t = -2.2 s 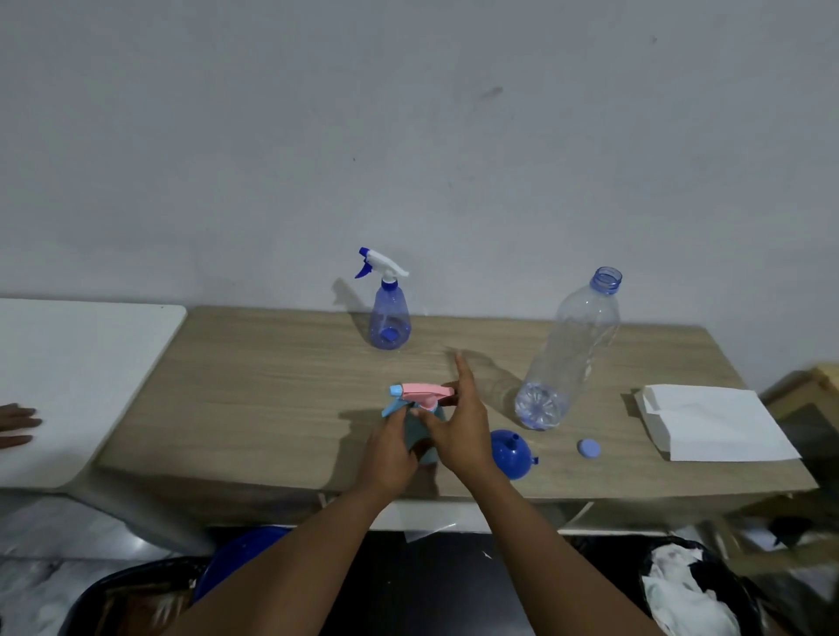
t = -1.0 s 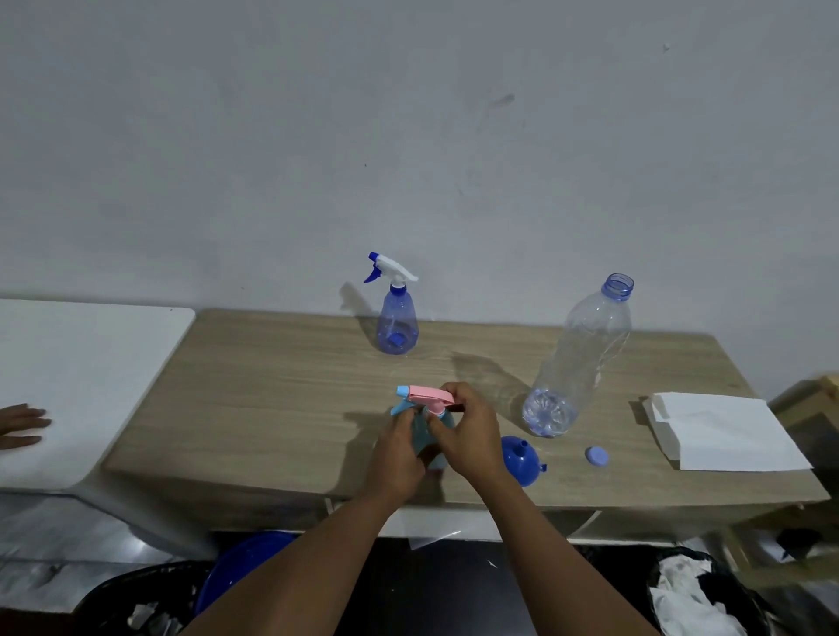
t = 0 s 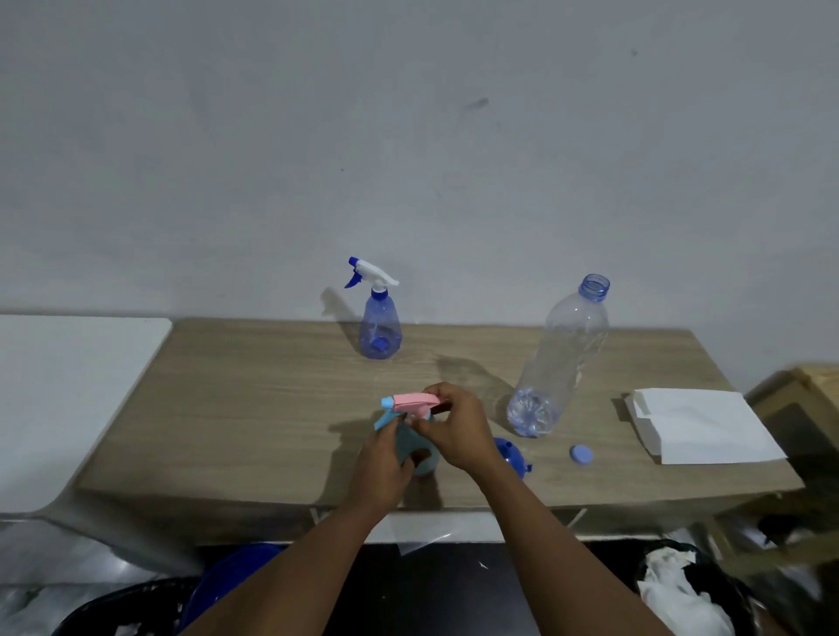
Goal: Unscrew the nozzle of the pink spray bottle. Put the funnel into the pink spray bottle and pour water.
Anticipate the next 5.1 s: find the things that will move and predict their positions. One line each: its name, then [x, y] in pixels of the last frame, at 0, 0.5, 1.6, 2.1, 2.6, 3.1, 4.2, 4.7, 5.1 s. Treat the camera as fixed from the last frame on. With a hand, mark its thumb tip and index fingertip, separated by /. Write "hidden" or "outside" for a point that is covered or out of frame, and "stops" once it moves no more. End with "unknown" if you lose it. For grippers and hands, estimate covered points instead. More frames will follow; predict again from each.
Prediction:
light blue spray bottle body with pink base: [417, 449] [419, 441] [396, 439] [398, 438] [413, 441] stops
pink and blue spray nozzle: [412, 404] [442, 329] [442, 390] [453, 393] stops
blue plastic funnel: [511, 459] [511, 459] [511, 459] [511, 459] [503, 457] [505, 439] [426, 389] [414, 401] [414, 400]
left hand: [414, 458]/[405, 416] [426, 454]/[411, 415] [405, 449]/[381, 412] [408, 450]/[385, 411] [422, 454]/[400, 413] stops
right hand: [410, 421]/[416, 405] [434, 351]/[450, 337] [447, 397]/[461, 397] [473, 425]/[494, 409] [485, 481]/[510, 441] [494, 446]/[507, 434] [394, 416]/[409, 369] [402, 397]/[430, 353] [542, 360]/[612, 342]

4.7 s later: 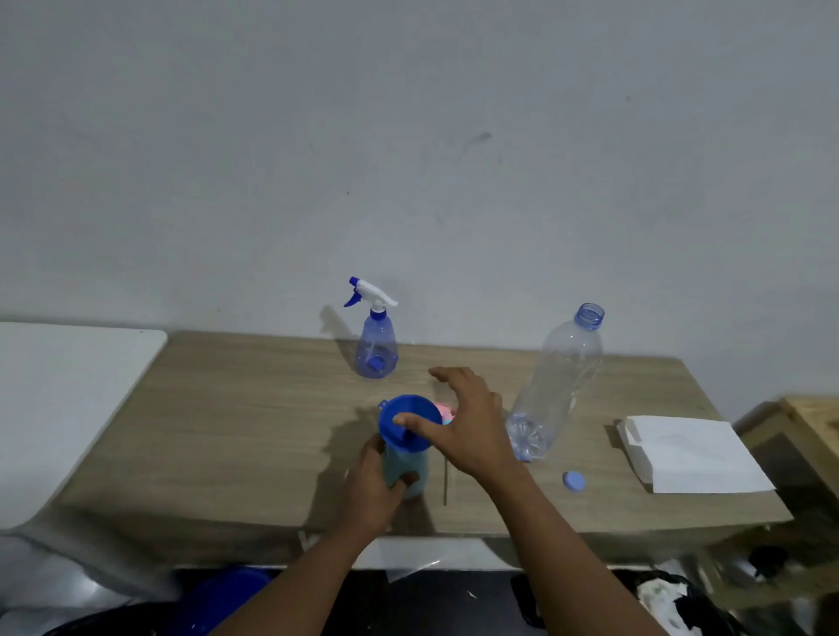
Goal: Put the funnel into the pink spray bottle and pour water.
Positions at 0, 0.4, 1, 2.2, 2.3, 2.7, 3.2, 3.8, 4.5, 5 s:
large clear plastic water bottle: [557, 383] [557, 383] [541, 410] [576, 429] [578, 427] [580, 421] [539, 432] [551, 396] stops
left hand: [413, 476]/[396, 437] [417, 478]/[395, 434] [447, 472]/[386, 399] [438, 448]/[395, 395] [438, 448]/[395, 395] [440, 448]/[393, 394] [439, 452]/[393, 397] [440, 451]/[394, 397] [414, 458]/[376, 394] [408, 457]/[373, 391]
right hand: [399, 418]/[428, 375] [538, 385]/[605, 369] [516, 404]/[557, 345] [499, 443]/[482, 375] [501, 444]/[483, 376] [504, 440]/[483, 374] [506, 443]/[513, 374] [541, 399]/[589, 362] [414, 455]/[444, 397] [399, 443]/[435, 379]

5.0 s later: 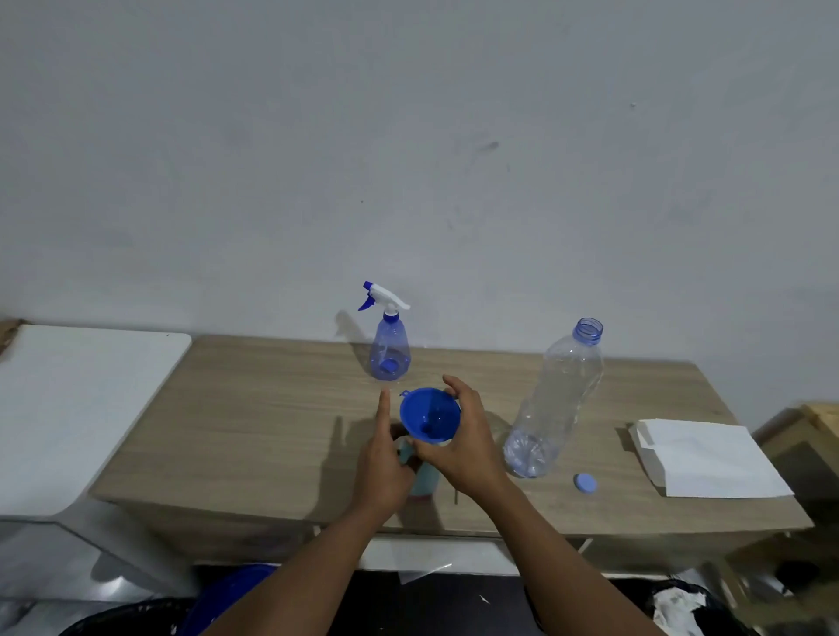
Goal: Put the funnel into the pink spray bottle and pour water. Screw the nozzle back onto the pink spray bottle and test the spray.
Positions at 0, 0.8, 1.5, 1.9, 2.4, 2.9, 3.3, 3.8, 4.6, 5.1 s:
light blue spray bottle body with pink base: [421, 475] [422, 461] [420, 458] [421, 457] [420, 460] [419, 459] [412, 462] stops
pink and blue spray nozzle: [462, 419] [462, 419] [448, 404] [441, 393] [441, 351] [422, 382] [416, 414] [418, 414] [427, 416] [427, 414]
blue plastic funnel: [430, 414] [487, 488] stops
left hand: [418, 455]/[385, 389] [428, 453]/[386, 390] [428, 454]/[388, 396] [427, 454]/[388, 399] [426, 453]/[409, 426] [430, 448]/[421, 427] [421, 456]/[413, 432] stops
right hand: [410, 439]/[444, 378] [490, 510]/[494, 467] [459, 422]/[459, 426] [444, 408]/[441, 412] [446, 377]/[449, 363] [429, 404]/[429, 391] [419, 435]/[418, 421] [412, 449]/[426, 427] [411, 435]/[427, 428] [412, 435]/[425, 424]

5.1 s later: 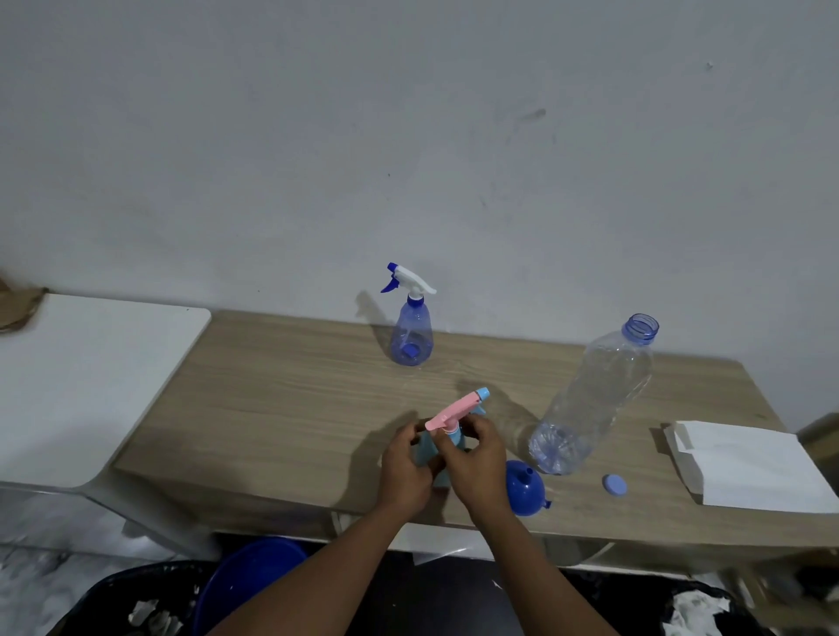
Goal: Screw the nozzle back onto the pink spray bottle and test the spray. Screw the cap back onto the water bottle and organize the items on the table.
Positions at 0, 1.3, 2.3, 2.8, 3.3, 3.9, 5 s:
light blue spray bottle body with pink base: [430, 454] [458, 459] [548, 536] [479, 382] [462, 340] stops
pink and blue spray nozzle: [455, 412] [493, 402] [528, 431] [496, 323] [467, 291] stops
left hand: [440, 453]/[438, 426] [403, 480]/[369, 437] [401, 490]/[368, 442] [421, 498]/[368, 432] [421, 498]/[367, 430] [421, 497]/[367, 429] [482, 513]/[453, 466]
right hand: [436, 429]/[450, 419] [474, 412]/[475, 389] [514, 407]/[518, 433] [493, 330]/[500, 340] [470, 295]/[472, 297] [470, 301]/[491, 270] [616, 505]/[601, 475]

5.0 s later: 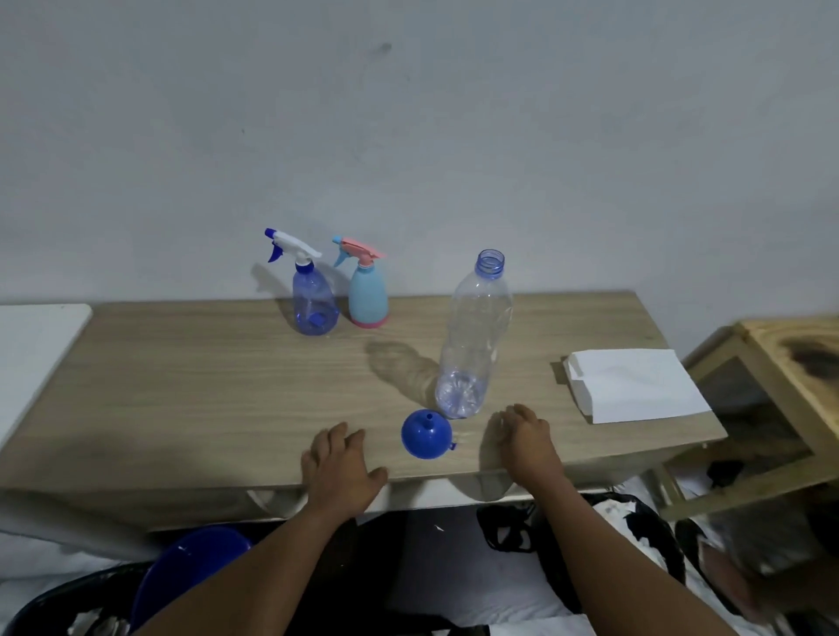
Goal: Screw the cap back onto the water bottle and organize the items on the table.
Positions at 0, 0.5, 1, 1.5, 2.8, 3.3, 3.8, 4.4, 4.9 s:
blue plastic funnel: [427, 433] [427, 433] [427, 433] [427, 433] [431, 428] [429, 432] [421, 375] [423, 306] [420, 306]
large clear plastic water bottle: [473, 336] [473, 336] [488, 347] [490, 343] [484, 333] [474, 329] [496, 294] [473, 237] [466, 233]
small blue bottle cap: hidden [536, 333] [491, 265] [487, 259] [477, 262] [477, 266] [521, 230] [486, 174] [475, 167]
left hand: [387, 465]/[360, 427] [455, 330]/[425, 303] [510, 300]/[471, 264] [512, 301]/[468, 266] [467, 442]/[420, 403] [443, 433]/[426, 407] [435, 382]/[416, 353] [426, 312]/[413, 293] [418, 315]/[402, 285]
right hand: [514, 437]/[503, 413] [532, 337]/[531, 323] [500, 257]/[474, 249] [474, 260]/[477, 244] [460, 346]/[503, 284] [455, 399]/[482, 349] [464, 355]/[495, 322] [452, 293]/[482, 266] [448, 293]/[476, 266]

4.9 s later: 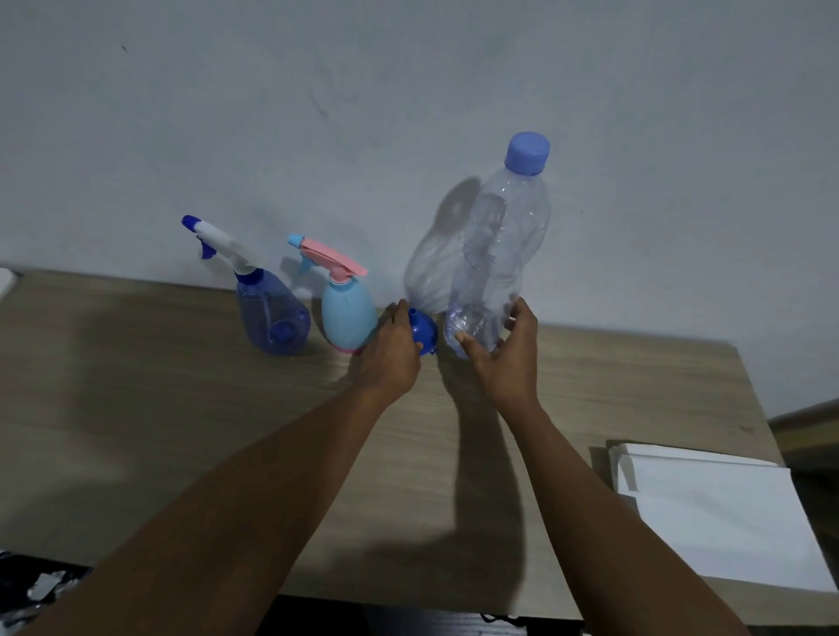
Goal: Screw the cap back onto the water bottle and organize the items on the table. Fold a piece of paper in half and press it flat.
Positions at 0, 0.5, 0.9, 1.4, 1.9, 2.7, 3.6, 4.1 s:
white paper sheet: [721, 518] [721, 518] [721, 518] [712, 516] [713, 515] [716, 516] [792, 500] [782, 506]
left hand: [414, 348]/[400, 302] [431, 376]/[406, 321] [547, 463]/[539, 418] [664, 494]/[640, 502] [679, 492]/[681, 523] [708, 514]/[687, 475] [816, 517]/[796, 447] [805, 543]/[790, 451]
right hand: [457, 333]/[507, 295] [478, 384]/[539, 346] [667, 493]/[696, 463] outside/[836, 510] [835, 510]/[816, 498] outside/[833, 505] outside outside

